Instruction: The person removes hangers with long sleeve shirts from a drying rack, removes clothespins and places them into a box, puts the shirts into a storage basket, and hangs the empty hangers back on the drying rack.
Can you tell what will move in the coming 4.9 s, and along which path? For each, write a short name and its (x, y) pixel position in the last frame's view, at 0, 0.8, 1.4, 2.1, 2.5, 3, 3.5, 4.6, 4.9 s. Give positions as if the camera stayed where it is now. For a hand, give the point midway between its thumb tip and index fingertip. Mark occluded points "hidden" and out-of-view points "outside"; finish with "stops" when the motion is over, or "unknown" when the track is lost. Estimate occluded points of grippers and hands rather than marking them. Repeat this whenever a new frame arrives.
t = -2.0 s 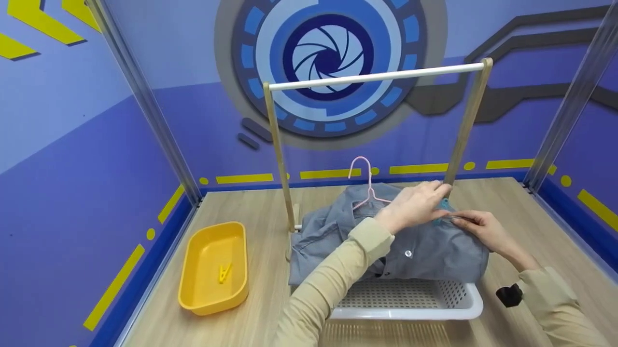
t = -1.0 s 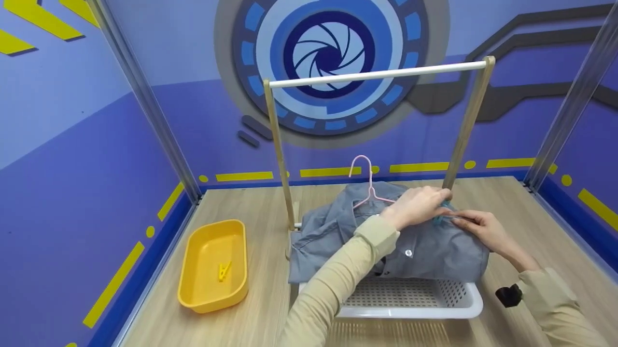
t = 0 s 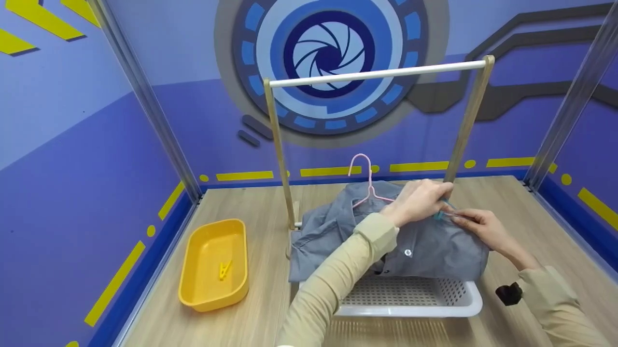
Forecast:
teal clothespin: (441, 211) (449, 198) (425, 200) (400, 195) (379, 193) (359, 192) (333, 197) (259, 204) (244, 205)
pink wire hanger: (372, 196) (371, 197) (370, 195) (370, 172) (370, 169) (372, 197) stops
left hand: (450, 206) (455, 203) (433, 204) (407, 200) (391, 196) (370, 195) (346, 198) (271, 204) (255, 206)

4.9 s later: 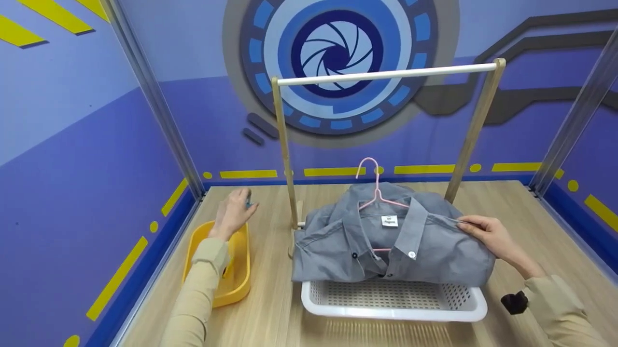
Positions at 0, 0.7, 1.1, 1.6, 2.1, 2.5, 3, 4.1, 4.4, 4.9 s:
teal clothespin: (248, 203) hidden hidden hidden hidden hidden hidden hidden hidden (218, 260)
left hand: (259, 205) (242, 220) (237, 232) (231, 250) (228, 254) (228, 257) unknown

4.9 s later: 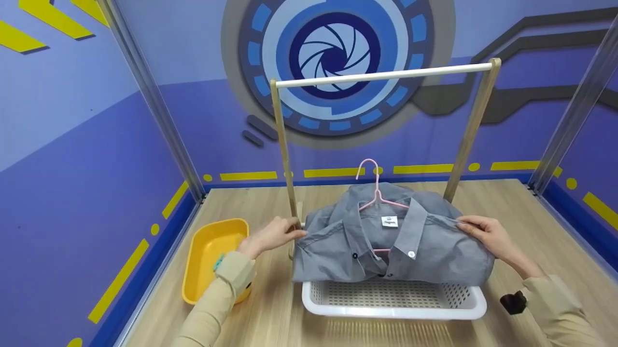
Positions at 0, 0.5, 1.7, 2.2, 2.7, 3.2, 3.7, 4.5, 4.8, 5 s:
gray long sleeve shirt: (395, 239) (395, 239) (395, 237) (394, 235) (394, 233) (392, 232) (388, 229) (383, 224) stops
pink wire hanger: (378, 200) (377, 199) (378, 197) (374, 198) (377, 194) (372, 192) (359, 186) (347, 183) stops
left hand: (306, 237) (311, 246) (334, 232) (346, 224) (353, 215) (346, 207) (331, 202) (321, 200) stops

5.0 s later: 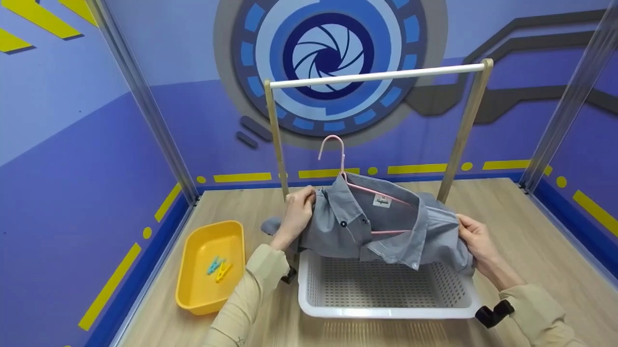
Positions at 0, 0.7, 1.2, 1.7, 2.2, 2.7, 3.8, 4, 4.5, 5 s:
pink wire hanger: (345, 183) (343, 181) (345, 178) (347, 177) (350, 178) (352, 180) (357, 189) (358, 191) (358, 193) (356, 188)
left hand: (317, 200) (317, 200) (319, 197) (321, 197) (323, 198) (326, 201) (333, 204) stops
right hand: (450, 223) (455, 208) (467, 191) (435, 196) (420, 202) (426, 204) (448, 199) (452, 200) (456, 204) (461, 209)

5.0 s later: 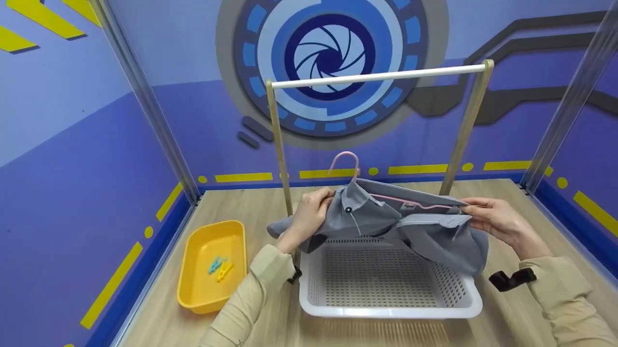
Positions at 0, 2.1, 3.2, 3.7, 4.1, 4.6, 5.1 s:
pink wire hanger: (357, 188) (341, 181) (343, 185) (344, 187) (346, 187) (349, 188) (352, 191)
right hand: (462, 209) (442, 208) (419, 217) (443, 196) (449, 187) (433, 186) (407, 201)

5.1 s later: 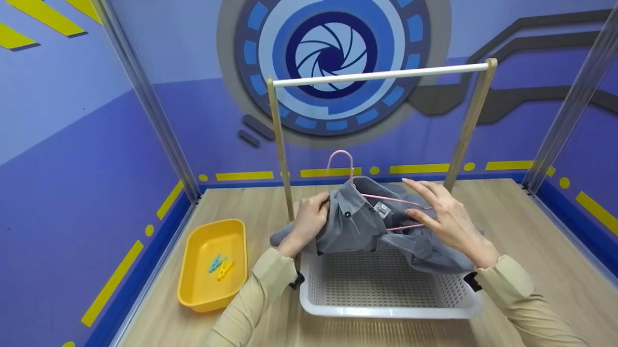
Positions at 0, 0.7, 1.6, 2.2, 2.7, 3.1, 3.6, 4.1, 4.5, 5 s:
gray long sleeve shirt: (380, 223) (381, 226) (382, 229) (382, 230) (384, 232) (384, 233) (386, 235) stops
pink wire hanger: (353, 190) (358, 193) (362, 196) (365, 196) (380, 195) (390, 194) (418, 186) (451, 167) (465, 154) (453, 154)
left hand: (334, 206) (336, 208) (338, 209) (343, 209) (344, 214) (346, 215) (330, 207) (316, 204) (313, 205) (323, 198)
right hand: (409, 200) (399, 205) (400, 213) (405, 214) (421, 213) (432, 210) (462, 196) (498, 175) (510, 169) (494, 171)

